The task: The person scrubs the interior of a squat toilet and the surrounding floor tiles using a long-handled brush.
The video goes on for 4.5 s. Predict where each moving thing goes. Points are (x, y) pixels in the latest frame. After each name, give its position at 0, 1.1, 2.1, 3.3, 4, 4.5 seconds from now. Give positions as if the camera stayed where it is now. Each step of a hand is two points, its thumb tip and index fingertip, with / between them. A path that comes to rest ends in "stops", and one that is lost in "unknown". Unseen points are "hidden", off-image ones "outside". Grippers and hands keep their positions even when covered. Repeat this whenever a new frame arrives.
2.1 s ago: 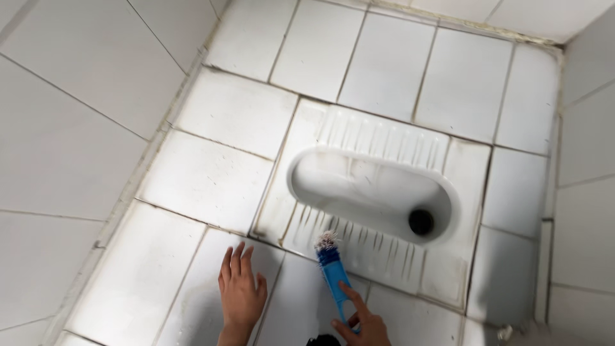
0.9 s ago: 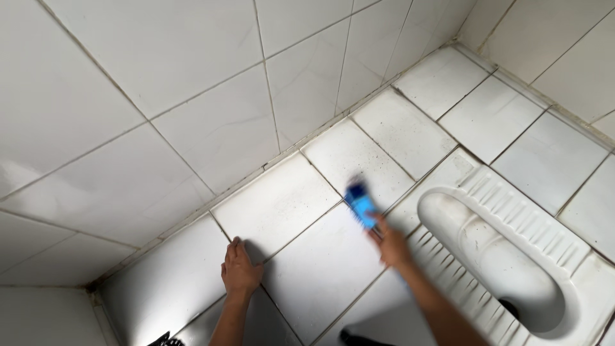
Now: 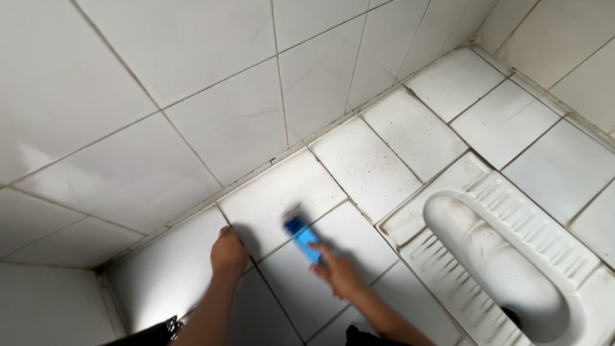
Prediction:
blue long-handled toilet brush: (307, 241) (294, 252) (412, 293) (357, 283) (334, 322) outside
left hand: (238, 248)/(232, 236) (255, 250)/(246, 222) (249, 242)/(242, 218) (242, 250)/(242, 220) (247, 246)/(245, 221) (241, 250)/(239, 225)
right hand: (316, 262)/(314, 240) (308, 270)/(310, 251) (374, 287)/(392, 284) (345, 304)/(366, 298) outside/(336, 340) outside

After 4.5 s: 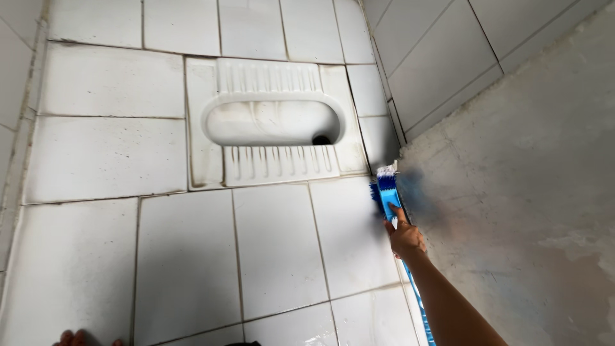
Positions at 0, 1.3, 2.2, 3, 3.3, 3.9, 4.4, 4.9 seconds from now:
blue long-handled toilet brush: (390, 200) (405, 303) (373, 276) (324, 230) (213, 261) (274, 219) (270, 203) (270, 210)
left hand: (107, 326)/(73, 317) (173, 342)/(157, 315) outside/(159, 316) outside/(162, 319) outside/(162, 319) outside/(161, 305) outside/(138, 334) outside
right hand: (383, 223)/(392, 206) (382, 324)/(397, 309) (338, 294)/(354, 280) (309, 275)/(315, 247) (225, 274)/(238, 241) (283, 245)/(287, 220) (277, 222)/(272, 196) (281, 231)/(276, 206)

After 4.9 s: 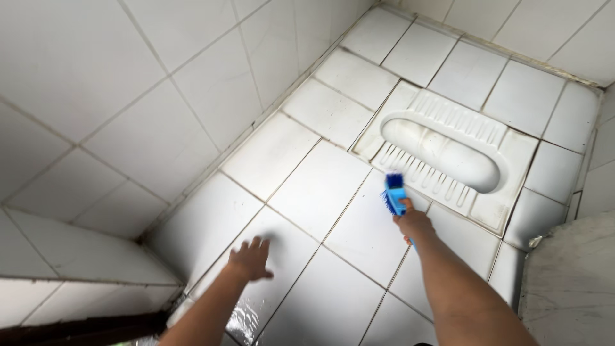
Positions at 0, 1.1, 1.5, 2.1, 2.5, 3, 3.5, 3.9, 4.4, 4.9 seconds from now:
blue long-handled toilet brush: (397, 199) (317, 199) (399, 223) (278, 224) (321, 233) (330, 250) (390, 301) (327, 251) (389, 299) (377, 292)
left hand: (272, 279)/(265, 238) (269, 341)/(255, 273) (257, 344)/(241, 271) (262, 336)/(241, 265) (254, 327)/(238, 260) (246, 326)/(241, 261) (244, 326)/(238, 260) (243, 327)/(239, 260) (245, 326)/(239, 259) (250, 331)/(241, 263)
right hand: (395, 218)/(403, 200) (335, 225)/(322, 199) (394, 246)/(405, 225) (277, 240)/(279, 224) (321, 254)/(321, 235) (330, 269)/(339, 253) (380, 318)/(389, 302) (324, 271)/(329, 254) (380, 320)/(392, 304) (365, 307)/(377, 293)

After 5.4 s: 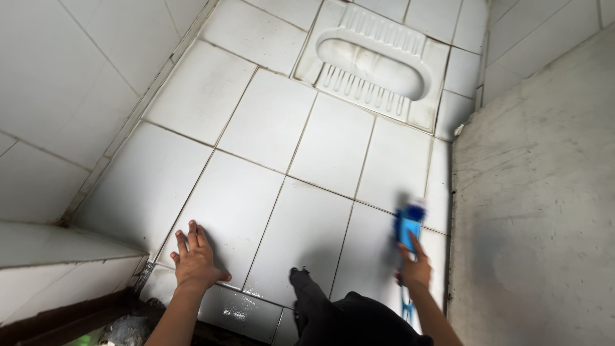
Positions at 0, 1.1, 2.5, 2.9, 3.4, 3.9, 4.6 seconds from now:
blue long-handled toilet brush: (410, 233) (341, 198) (434, 220) (363, 172) (322, 181) (303, 189) (299, 215)
left hand: (229, 281)/(195, 224) (240, 278)/(206, 221) (241, 269)/(204, 217) (265, 251)/(242, 205) (239, 244)/(238, 204) (237, 231)/(233, 192) (247, 245)/(233, 190)
right hand: (398, 244)/(408, 231) (334, 215)/(339, 201) (418, 233)/(428, 219) (360, 187)/(362, 173) (332, 190)/(322, 177) (301, 206)/(308, 187) (304, 234)/(307, 213)

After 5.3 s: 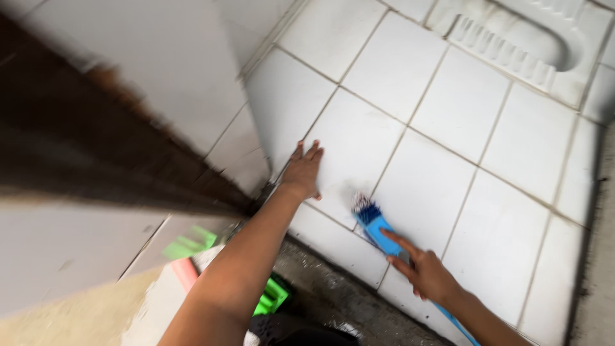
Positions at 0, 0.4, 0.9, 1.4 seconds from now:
blue long-handled toilet brush: (381, 234) (420, 234) (450, 295) hidden
left hand: (316, 203)/(319, 149) (326, 223)/(320, 185) (377, 280)/(365, 258) (360, 237)/(370, 207)
right hand: (388, 255)/(388, 226) (429, 262)/(427, 229) (431, 272)/(426, 243) (414, 261)/(402, 229)

